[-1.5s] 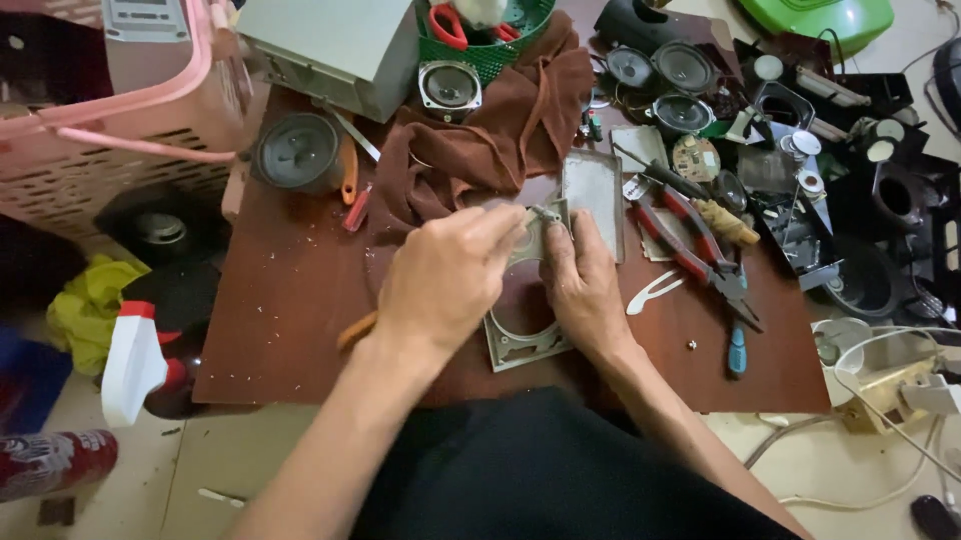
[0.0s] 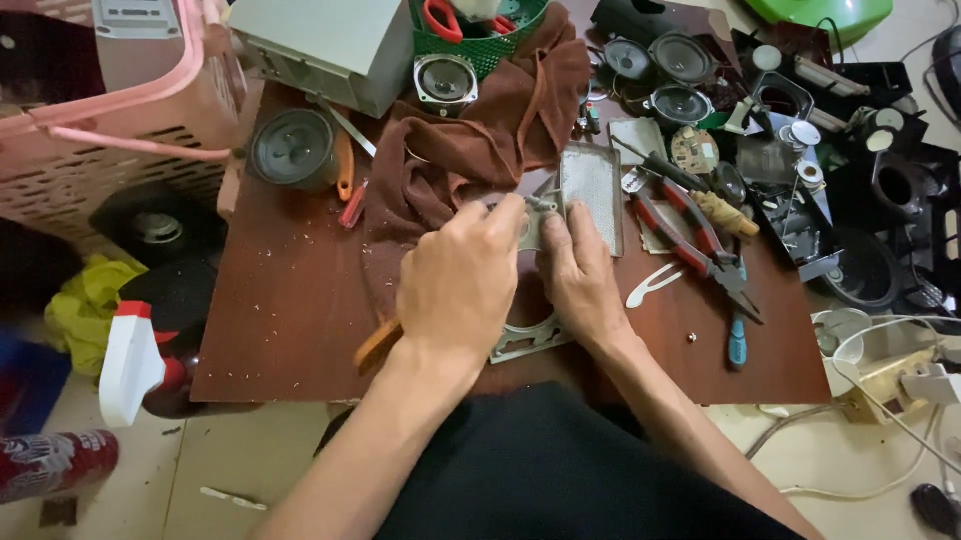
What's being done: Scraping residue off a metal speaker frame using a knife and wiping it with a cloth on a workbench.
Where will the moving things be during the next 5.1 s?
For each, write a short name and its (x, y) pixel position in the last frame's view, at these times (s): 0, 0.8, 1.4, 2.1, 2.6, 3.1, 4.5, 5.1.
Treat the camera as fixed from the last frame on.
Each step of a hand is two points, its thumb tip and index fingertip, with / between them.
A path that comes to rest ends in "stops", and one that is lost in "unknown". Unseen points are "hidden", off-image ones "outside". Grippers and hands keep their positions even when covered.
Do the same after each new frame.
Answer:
gray rectangular speaker frame: (530, 280) (539, 249) (531, 244) (519, 272) (519, 301) stops
wooden-handled knife: (420, 300) (476, 221) (453, 252) (330, 222) (436, 342) (455, 365) (511, 342) (507, 333)
left hand: (517, 221)/(521, 219) (486, 212)/(504, 193) (456, 248)/(465, 230) (395, 202)/(414, 188) (497, 288)/(503, 272) (490, 294)/(501, 279) (500, 276)/(497, 281) (501, 283)/(497, 290)
right hand: (555, 216)/(542, 235) (571, 210)/(557, 197) (552, 217)/(561, 194) (522, 246)/(548, 195) (505, 270)/(504, 231) (494, 272)/(493, 234) (510, 271)/(503, 231) (509, 266)/(515, 235)

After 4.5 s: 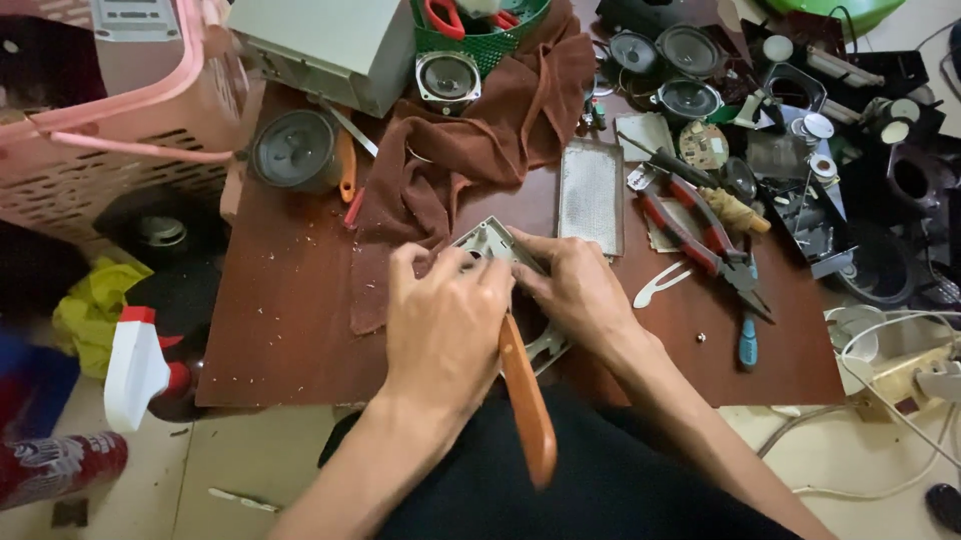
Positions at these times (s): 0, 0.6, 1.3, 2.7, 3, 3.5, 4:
gray rectangular speaker frame: (520, 305) (515, 303) (517, 302) (522, 294) (517, 292) (545, 327) (528, 307)
wooden-handled knife: (514, 345) (509, 336) (499, 310) (344, 253) (344, 253) (344, 253) (393, 237)
brown cloth: (471, 141) (471, 141) (471, 141) (483, 135) (491, 132) (536, 158) (556, 164)
left hand: (502, 278)/(499, 283) (503, 284)/(500, 292) (499, 259)/(501, 270) (485, 242)/(458, 216) (480, 245)/(443, 203) (570, 266)/(574, 231) (434, 245)/(430, 217)
right hand: (513, 271)/(506, 231) (512, 267)/(518, 234) (515, 258)/(520, 229) (519, 280)/(532, 244) (524, 283)/(536, 251) (582, 244)/(580, 220) (626, 168)/(626, 146)

